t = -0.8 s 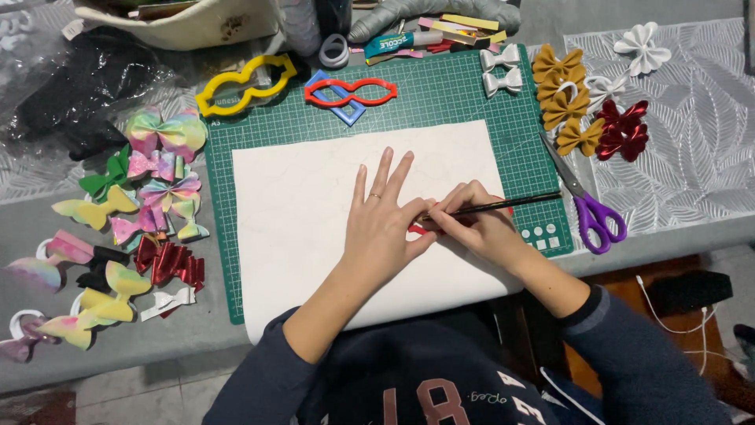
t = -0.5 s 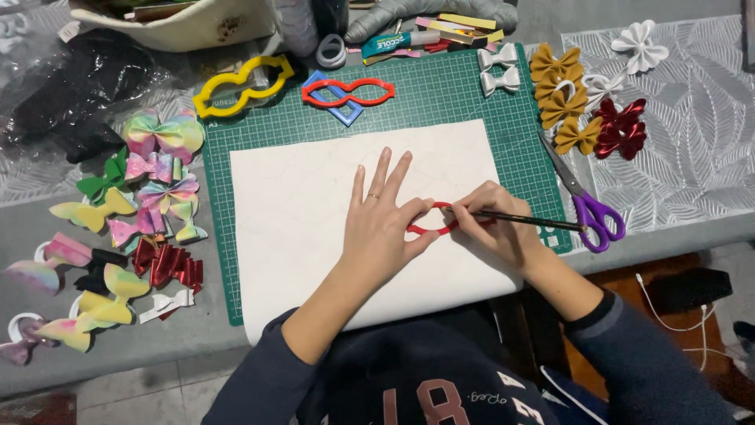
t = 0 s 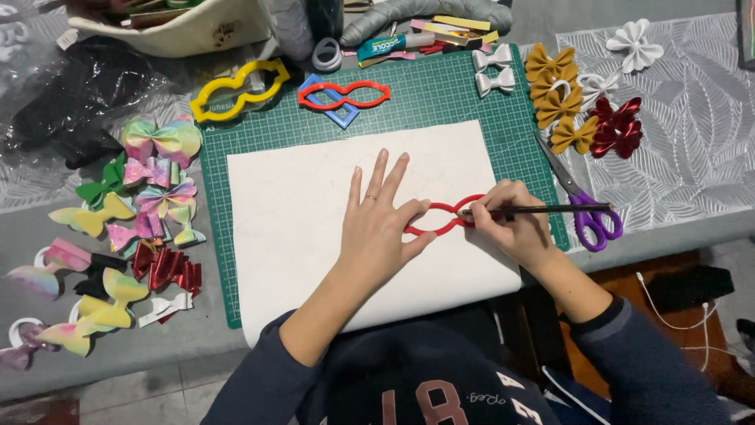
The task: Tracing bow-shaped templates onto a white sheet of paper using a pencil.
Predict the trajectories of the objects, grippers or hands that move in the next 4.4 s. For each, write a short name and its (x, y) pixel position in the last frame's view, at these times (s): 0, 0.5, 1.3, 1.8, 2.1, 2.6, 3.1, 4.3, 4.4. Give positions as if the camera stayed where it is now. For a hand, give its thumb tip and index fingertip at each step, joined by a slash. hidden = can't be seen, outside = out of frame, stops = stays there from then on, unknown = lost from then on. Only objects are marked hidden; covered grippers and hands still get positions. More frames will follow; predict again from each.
black pencil: (537, 209) (557, 194) (569, 202) (543, 204) (562, 180) (570, 176) (507, 219) (399, 120) (405, 119)
large dark red bow template: (454, 216) (453, 215) (454, 214) (455, 215) (456, 214) (455, 215) (451, 216) (239, 86) (239, 86)
left hand: (432, 239)/(424, 214) (432, 240)/(426, 215) (432, 239)/(426, 214) (432, 239)/(426, 212) (433, 239)/(427, 214) (433, 239)/(425, 214) (414, 263)/(412, 204) (388, 326)/(383, 287) (388, 324)/(384, 285)
right hand: (473, 207)/(494, 204) (493, 192)/(513, 191) (504, 199)/(524, 199) (484, 208)/(503, 205) (506, 200)/(525, 195) (514, 194)/(532, 187) (481, 234)/(476, 194) (376, 119)/(375, 77) (384, 124)/(380, 87)

